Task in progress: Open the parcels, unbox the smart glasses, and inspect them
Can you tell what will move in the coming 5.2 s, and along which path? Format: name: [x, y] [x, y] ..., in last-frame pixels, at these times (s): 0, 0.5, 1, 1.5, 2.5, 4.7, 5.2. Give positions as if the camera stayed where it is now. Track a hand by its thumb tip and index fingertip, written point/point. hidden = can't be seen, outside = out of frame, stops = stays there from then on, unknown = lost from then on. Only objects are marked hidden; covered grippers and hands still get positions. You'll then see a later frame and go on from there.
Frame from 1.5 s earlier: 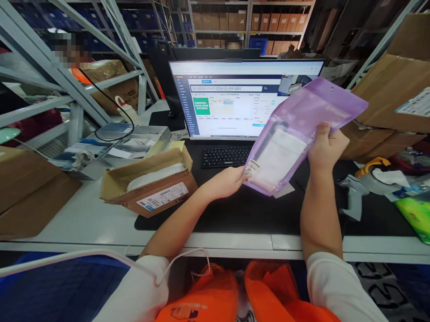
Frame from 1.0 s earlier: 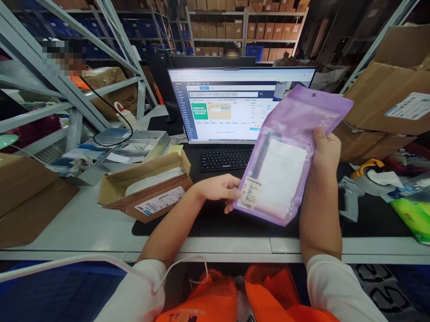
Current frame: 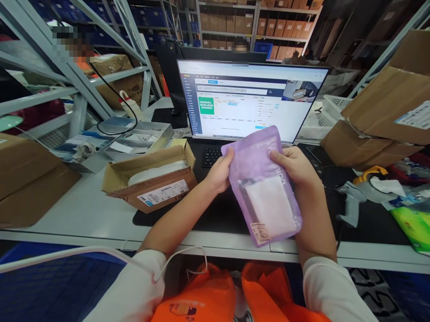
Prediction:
purple plastic pouch: [263, 186] [258, 157] [246, 152] [235, 143] [276, 200] hidden hidden
grey barcode scanner: [351, 201] [351, 201] [351, 203] [386, 214] [357, 211] hidden hidden
open cardboard box with shipping label: [152, 181] [152, 181] [152, 181] [152, 181] [152, 181] [152, 181] [174, 185]
white packing paper: [157, 172] [157, 172] [157, 172] [157, 172] [157, 172] [157, 172] [170, 184]
left hand: [234, 146]/[244, 154] [237, 150]/[249, 153] [242, 156]/[246, 155] [237, 153]/[241, 152] [267, 194]/[267, 198] [108, 200]/[55, 175] [158, 216]/[128, 176]
right hand: [268, 154]/[270, 168] [275, 136]/[277, 155] [349, 201]/[369, 207] [374, 209]/[370, 207] [359, 203]/[356, 209] unknown

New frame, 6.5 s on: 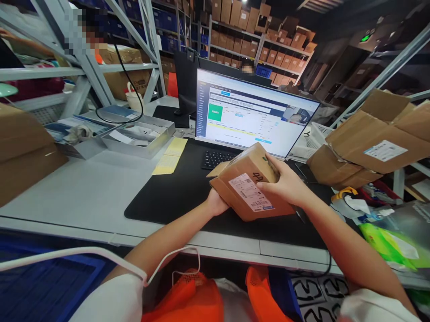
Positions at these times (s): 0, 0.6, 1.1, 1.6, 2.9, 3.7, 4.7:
open cardboard box with shipping label: [252, 185] [257, 190] [259, 187] [296, 176] [283, 175] [288, 179] [273, 192]
white packing paper: hidden hidden hidden [227, 193] [225, 184] [231, 193] [227, 190]
silver smart glasses box: hidden hidden hidden [290, 176] [278, 178] [281, 180] [269, 189]
left hand: [227, 174]/[240, 177] [233, 187]/[242, 190] [237, 184]/[247, 184] [228, 182]/[227, 185] [233, 187]/[232, 181] [230, 182]/[229, 173] [242, 205]/[241, 202]
right hand: [257, 184]/[265, 152] [263, 192]/[258, 157] [266, 185]/[264, 157] [315, 180]/[301, 169] [304, 184]/[291, 179] [306, 185]/[292, 178] [305, 191]/[294, 181]

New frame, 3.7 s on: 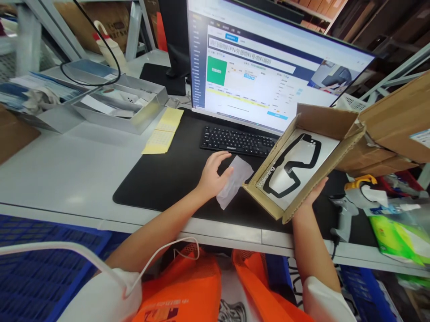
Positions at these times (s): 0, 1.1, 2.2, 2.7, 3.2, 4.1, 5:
open cardboard box with shipping label: [302, 165] [283, 183] [271, 203] [272, 209] [288, 185] stops
silver smart glasses box: [294, 166] [281, 180] [264, 197] [265, 201] hidden hidden [282, 181]
left hand: [233, 169]/[232, 157] [246, 199]/[245, 193] [239, 206]/[248, 188] [240, 218]/[247, 212] [252, 188]/[257, 176] [245, 179]/[257, 178] [256, 235]/[267, 202]
right hand: [326, 176]/[309, 166] [326, 185]/[312, 170] unknown

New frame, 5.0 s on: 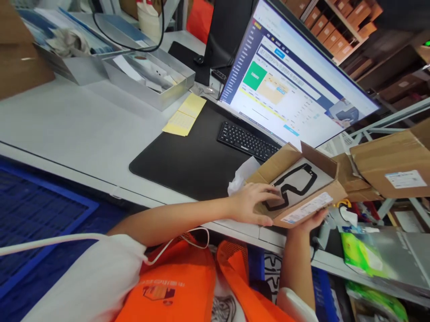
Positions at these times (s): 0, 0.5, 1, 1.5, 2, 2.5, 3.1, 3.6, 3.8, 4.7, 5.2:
open cardboard box with shipping label: [299, 188] [298, 191] [318, 215] [319, 220] [295, 205] [288, 203] [289, 203] [290, 205] [292, 205] [297, 210] [296, 211]
silver smart glasses box: [294, 186] [293, 188] [314, 211] [315, 217] [294, 205] [287, 203] [288, 204] [288, 203] [289, 203] [294, 211] [292, 212]
left hand: [275, 225]/[282, 201] [296, 250]/[300, 208] [301, 246]/[287, 235] [292, 242]/[280, 226] [280, 229]/[270, 222] [274, 223]/[266, 220] [274, 222]/[268, 221] [273, 224]/[266, 220] [275, 224]/[268, 220] [273, 231]/[266, 223] [272, 233]/[264, 227]

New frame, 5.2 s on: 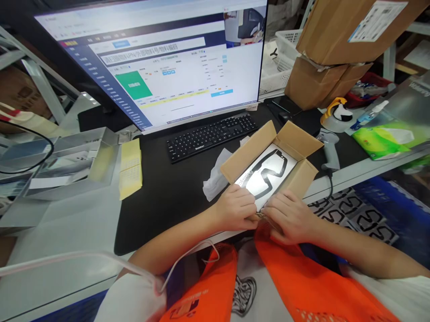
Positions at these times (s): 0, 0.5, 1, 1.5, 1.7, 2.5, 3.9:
open cardboard box with shipping label: [270, 172] [272, 169] [270, 172] [270, 173] [269, 172] [273, 173] [278, 157]
silver smart glasses box: [266, 175] [267, 174] [265, 177] [266, 176] [267, 175] [270, 174] [258, 159]
left hand: [257, 213]/[246, 215] [258, 214]/[246, 216] [254, 215]/[242, 216] [255, 202]/[239, 210] [255, 207]/[247, 189] [260, 213]/[262, 174] [266, 228]/[242, 193]
right hand: [270, 223]/[264, 216] [271, 224]/[264, 216] [277, 222]/[267, 216] [282, 233]/[271, 216] [275, 227]/[267, 218] [286, 230]/[277, 224] [306, 193]/[277, 172]

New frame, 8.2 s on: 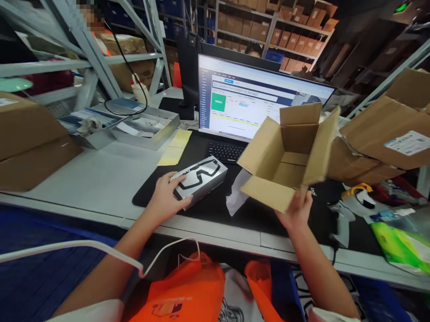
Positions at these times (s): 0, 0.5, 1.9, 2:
open cardboard box with shipping label: [290, 159] [181, 156] [89, 154] [89, 154]
white packing paper: [236, 194] [236, 194] [245, 192] [245, 191]
left hand: [192, 195]/[186, 177] [162, 196]/[125, 169] [186, 201]/[166, 171] [186, 202]/[166, 174]
right hand: [303, 190]/[279, 181] [206, 201]/[199, 176] [255, 189]/[253, 181] [256, 189]/[253, 182]

